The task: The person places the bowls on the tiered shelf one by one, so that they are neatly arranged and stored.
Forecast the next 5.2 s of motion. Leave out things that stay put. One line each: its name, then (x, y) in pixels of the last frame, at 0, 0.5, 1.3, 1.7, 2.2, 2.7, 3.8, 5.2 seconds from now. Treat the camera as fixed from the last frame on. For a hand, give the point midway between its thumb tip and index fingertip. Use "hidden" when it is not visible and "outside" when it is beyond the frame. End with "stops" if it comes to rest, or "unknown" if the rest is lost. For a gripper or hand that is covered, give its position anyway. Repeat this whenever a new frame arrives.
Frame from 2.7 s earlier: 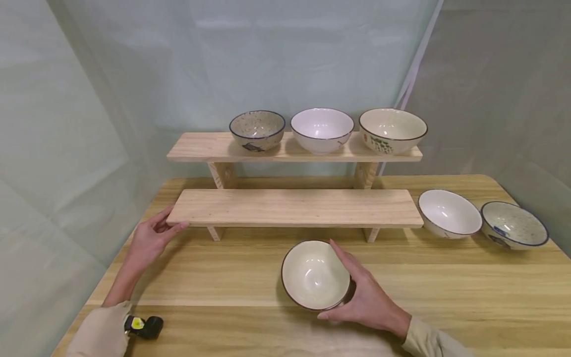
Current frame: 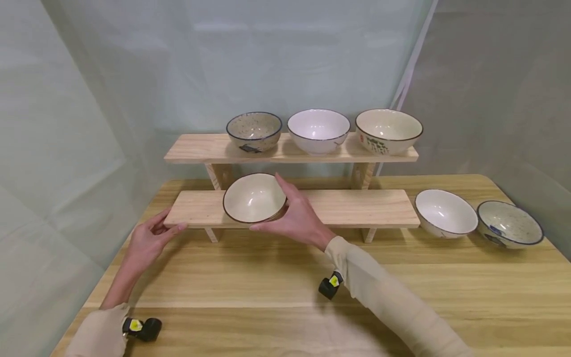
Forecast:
right hand: (256, 199) (256, 197) (286, 200) (311, 222) (359, 231) (412, 233) (459, 227) (450, 215)

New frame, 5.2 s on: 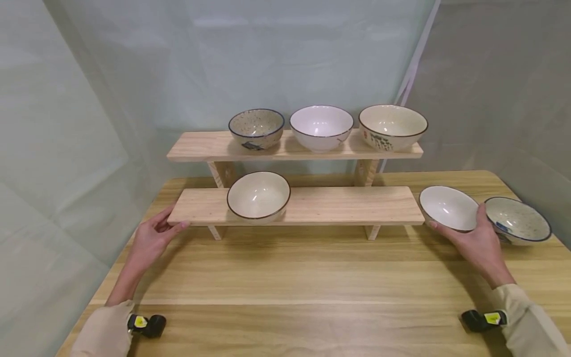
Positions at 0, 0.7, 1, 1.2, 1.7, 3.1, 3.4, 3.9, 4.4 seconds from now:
white bowl with dark rim: (450, 210) (450, 210) (451, 211) (452, 211) (459, 212) (426, 200) (405, 199) (371, 196) (345, 194)

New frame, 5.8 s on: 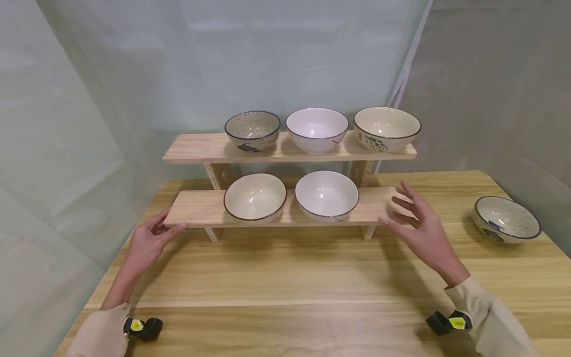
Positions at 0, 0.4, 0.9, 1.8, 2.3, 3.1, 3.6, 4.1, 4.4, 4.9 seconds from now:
speckled bowl with blue rim: (507, 220) (507, 220) (507, 220) (507, 220) (507, 220) (505, 218) (505, 218) (506, 219) (501, 217) (494, 211)
right hand: (382, 200) (428, 210) (467, 223) (508, 226) (516, 223) (510, 220) (511, 221) (511, 222) (506, 220) (498, 214)

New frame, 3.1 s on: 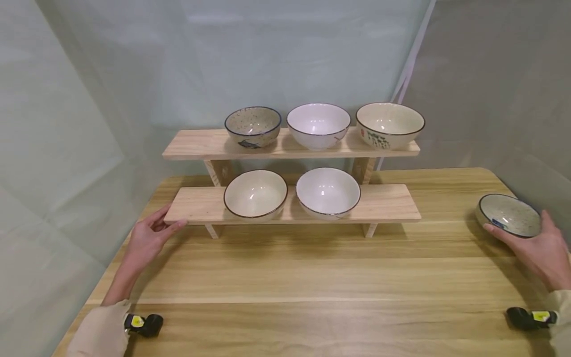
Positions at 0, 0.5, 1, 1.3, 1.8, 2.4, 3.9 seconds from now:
speckled bowl with blue rim: (509, 217) (510, 217) (511, 218) (506, 216) (498, 210) (471, 201) hidden
right hand: (514, 219) (515, 220) (515, 221) (510, 219) (502, 213) (473, 202) unknown

